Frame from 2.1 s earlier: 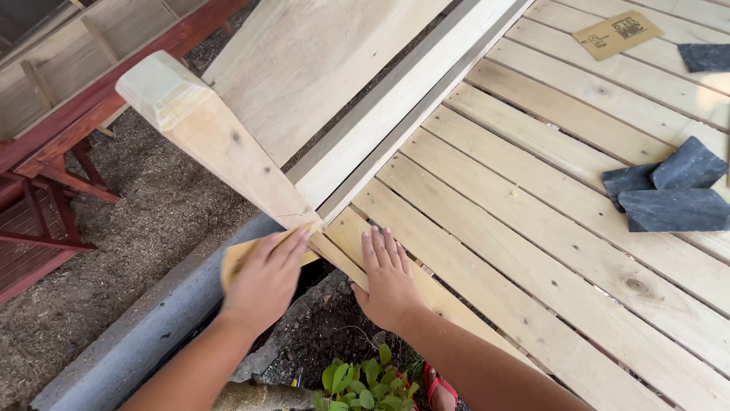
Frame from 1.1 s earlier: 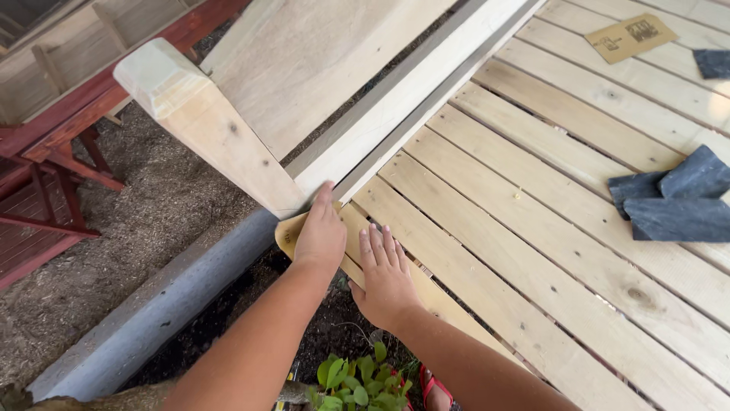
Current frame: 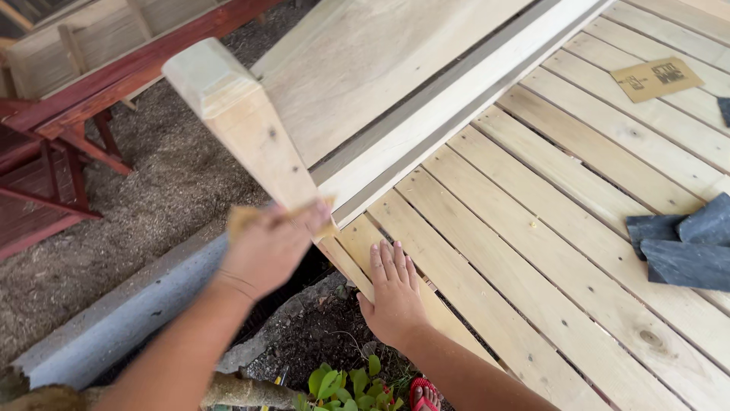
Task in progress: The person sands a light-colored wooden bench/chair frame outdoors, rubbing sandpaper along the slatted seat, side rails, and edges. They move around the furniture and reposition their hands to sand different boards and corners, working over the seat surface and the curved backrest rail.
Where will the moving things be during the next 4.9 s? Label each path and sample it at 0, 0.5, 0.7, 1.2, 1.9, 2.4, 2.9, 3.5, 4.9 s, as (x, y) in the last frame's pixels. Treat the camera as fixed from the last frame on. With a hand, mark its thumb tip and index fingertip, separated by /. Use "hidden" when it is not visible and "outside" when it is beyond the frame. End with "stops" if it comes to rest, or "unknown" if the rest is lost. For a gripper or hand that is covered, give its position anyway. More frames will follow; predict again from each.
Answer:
folded sandpaper sheet, tan back and dark grit: (265, 220) (295, 244) (286, 257) (344, 260) (365, 294) (361, 287) (350, 254) hidden (295, 314)
left hand: (299, 235)/(325, 204) (315, 258)/(326, 235) (297, 264)/(290, 252) (346, 258)/(353, 257) (344, 253)/(348, 258) (346, 257)/(346, 257) (348, 263)/(344, 260) (351, 266)/(348, 262) (292, 322)/(293, 327)
right hand: (362, 295)/(377, 245) (374, 288)/(374, 249) (380, 283)/(379, 244) (393, 280)/(392, 243) (381, 283)/(385, 250) (379, 287)/(379, 252) (377, 288)/(375, 252) (379, 291)/(376, 254) (344, 258)/(350, 245)

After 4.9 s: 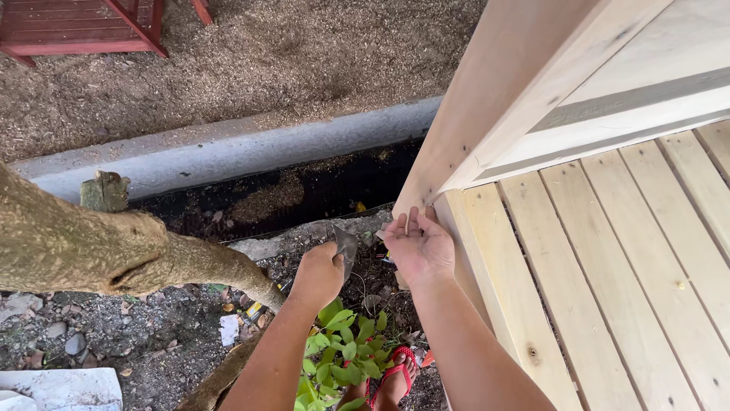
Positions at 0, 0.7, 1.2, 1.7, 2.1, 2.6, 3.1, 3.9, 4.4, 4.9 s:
folded sandpaper sheet, tan back and dark grit: (344, 248) (342, 258) (344, 261) (368, 253) (424, 253) (425, 220) hidden hidden hidden hidden
left hand: (339, 255)/(336, 259) (334, 264)/(334, 264) (337, 267)/(335, 266) (366, 258)/(367, 258) (432, 224)/(423, 222) (420, 224)/(419, 221) (417, 228)/(417, 226) (417, 223)/(416, 222) stops
right hand: (420, 218)/(429, 208) (432, 211)/(427, 211) (423, 214)/(430, 208) (407, 231)/(430, 204) (467, 250)/(467, 225) (434, 269)/(473, 210) (429, 271)/(466, 209) (431, 273)/(465, 210) stops

